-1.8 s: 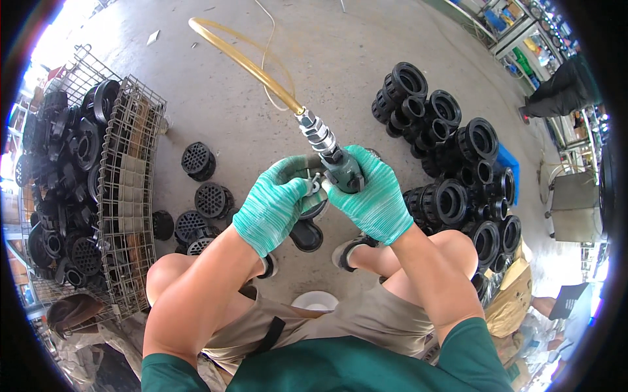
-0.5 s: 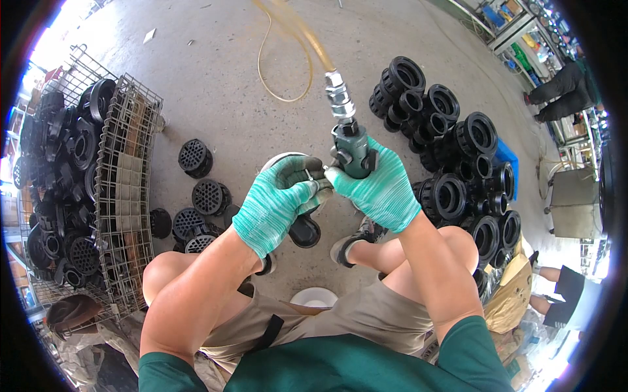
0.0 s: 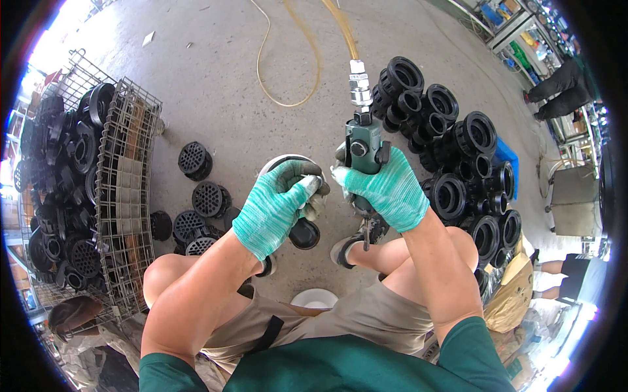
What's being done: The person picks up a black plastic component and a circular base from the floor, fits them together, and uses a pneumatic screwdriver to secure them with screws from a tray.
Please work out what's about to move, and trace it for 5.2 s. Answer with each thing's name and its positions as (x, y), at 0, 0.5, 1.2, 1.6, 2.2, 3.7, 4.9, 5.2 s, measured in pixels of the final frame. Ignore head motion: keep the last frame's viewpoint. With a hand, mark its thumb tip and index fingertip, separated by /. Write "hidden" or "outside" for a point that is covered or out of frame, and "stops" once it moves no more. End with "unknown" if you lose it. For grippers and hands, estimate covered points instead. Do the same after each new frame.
green pneumatic screwdriver: (364, 157) (355, 163) (358, 168) (357, 166) (414, 134) (348, 117) (354, 120) (360, 123)
silver screw with washer: (316, 178) (327, 178) (327, 182) (321, 179) (306, 179) (292, 166) stops
left hand: (317, 178)/(321, 169) (319, 175)/(326, 165) (324, 181)/(327, 172) (315, 176)/(324, 173) (305, 183)/(307, 179) (286, 170)/(283, 163) stops
right hand: (337, 170)/(340, 160) (333, 183)/(338, 171) (332, 188)/(334, 175) (331, 181)/(334, 169) (401, 116)/(393, 108) (324, 121)/(331, 101) (335, 113)/(345, 99) (344, 113)/(355, 101)

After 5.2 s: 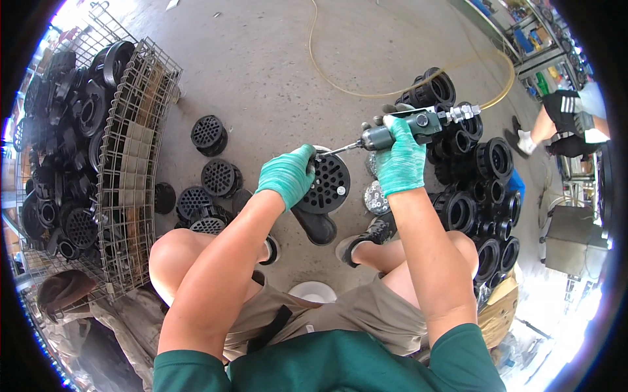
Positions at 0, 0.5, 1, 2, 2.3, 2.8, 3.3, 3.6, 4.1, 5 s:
green pneumatic screwdriver: (400, 130) (335, 129) (340, 119) (363, 155) (361, 163) (395, 148) (398, 154) (401, 152) (395, 154) (391, 157)
left hand: (311, 166)/(309, 154) (309, 169)/(304, 158) (312, 168)/(307, 156) (320, 135)/(343, 134) (336, 157)/(349, 139) (349, 158)/(350, 146) (356, 157)/(354, 149) (351, 158)/(351, 147) (352, 161)/(350, 149) (354, 152)/(347, 154)
right hand: (388, 118)/(400, 107) (307, 141)/(308, 118) (310, 135)/(309, 119) (345, 174)/(350, 149) (345, 179)/(354, 152) (369, 160)/(374, 145) (370, 165)/(376, 145) (371, 162)/(377, 145) (366, 164)/(374, 144) (358, 167)/(367, 151)

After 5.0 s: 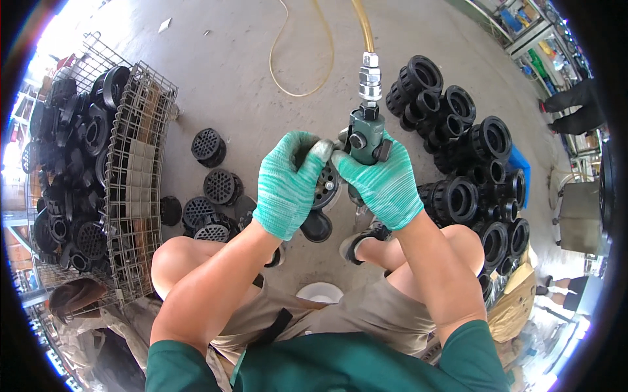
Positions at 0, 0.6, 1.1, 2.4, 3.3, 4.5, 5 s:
green pneumatic screwdriver: (365, 143) (357, 151) (378, 141) (408, 119) (415, 118) (356, 138) (329, 150)
silver screw with washer: (333, 145) (324, 153) hidden (292, 177) (291, 169) (287, 191) (289, 191)
left hand: (327, 143)/(324, 147) (315, 156)/(320, 147) (301, 163)/(303, 152) (289, 177)/(295, 178) (290, 170)/(296, 175) (288, 196)/(290, 181) (296, 185)/(290, 175)
right hand: (333, 157)/(341, 141) (331, 157)/(333, 144) (355, 139)/(356, 127) (408, 90)/(400, 92) (422, 86)/(406, 89) (336, 131)/(346, 119) (298, 158)/(300, 136)

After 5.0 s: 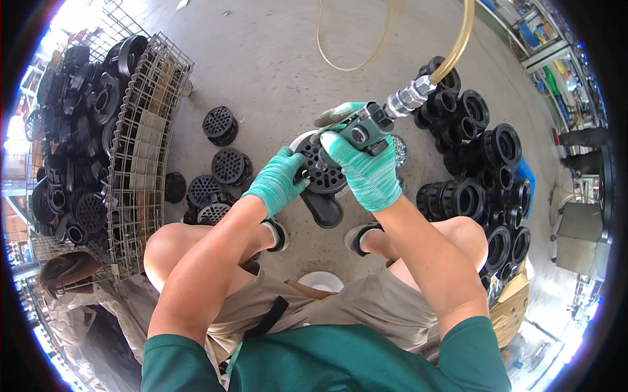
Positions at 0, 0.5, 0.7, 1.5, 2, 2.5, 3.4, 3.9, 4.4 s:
green pneumatic screwdriver: (359, 131) (326, 141) (317, 142) (311, 142) (311, 142) (318, 138) (393, 129) (385, 142) (399, 113)
black plastic housing with perforated round cover: (322, 178) (317, 190) (315, 192) (316, 191) (318, 190) (318, 183) (324, 171) stops
left hand: (313, 167)/(307, 157) (307, 153)/(311, 148) (313, 157)/(318, 143) (316, 179)/(313, 145) (322, 179)/(318, 144) (335, 184)/(314, 145) (330, 182)/(309, 140) stops
right hand: (327, 136)/(331, 114) (292, 155)/(294, 136) (288, 159)/(288, 138) (285, 162)/(283, 142) (285, 161)/(280, 141) (286, 158)/(284, 141) (358, 128)/(358, 115) (352, 149)/(357, 134) (363, 112)/(362, 98)

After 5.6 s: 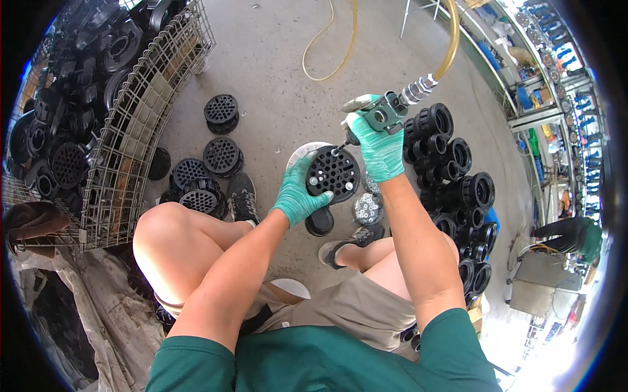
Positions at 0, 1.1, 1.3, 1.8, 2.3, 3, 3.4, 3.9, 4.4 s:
green pneumatic screwdriver: (379, 118) (351, 152) (355, 150) (357, 152) (355, 150) (356, 149) (356, 150) (348, 148) (348, 146)
black plastic housing with perforated round cover: (332, 179) (322, 188) (323, 186) (323, 186) (322, 186) hidden hidden (322, 190) (321, 188)
right hand: (351, 117)/(354, 106) (316, 163)/(320, 146) (320, 161)/(325, 146) (321, 162)/(326, 147) (318, 161)/(323, 144) (319, 160)/(324, 143) (320, 160)/(325, 143) (315, 157)/(318, 138) (314, 155)/(313, 140)

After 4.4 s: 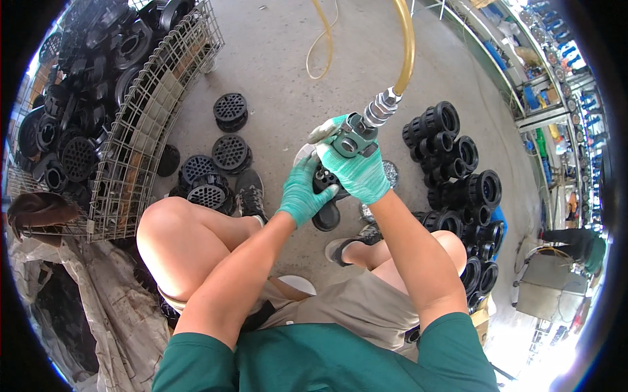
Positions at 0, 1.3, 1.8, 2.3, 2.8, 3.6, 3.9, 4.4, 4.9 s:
green pneumatic screwdriver: (352, 139) (352, 142) (372, 132) (397, 115) (386, 115) (418, 144) (427, 150) (427, 154) (417, 171)
black plastic housing with perforated round cover: (328, 184) (327, 185) (333, 179) (338, 174) (337, 175) (339, 174) (343, 174) (343, 175) (365, 173)
silver screw with washer: hidden hidden hidden (340, 148) (340, 148) (341, 148) (342, 148) (344, 147) (375, 152)
left hand: (332, 184)/(321, 158) (332, 177)/(322, 162) (333, 182)/(321, 164) (329, 177)/(320, 166) (325, 175)/(316, 165) (343, 185)/(347, 173) (349, 184)/(351, 177) (345, 183)/(348, 173) (401, 213)/(396, 199)
right hand: (319, 148)/(319, 133) (316, 153)/(318, 138) (336, 136)/(337, 125) (367, 108)/(370, 100) (357, 112)/(361, 102) (384, 143)/(392, 127) (397, 147)/(405, 129) (415, 151)/(410, 139) (419, 167)/(399, 146)

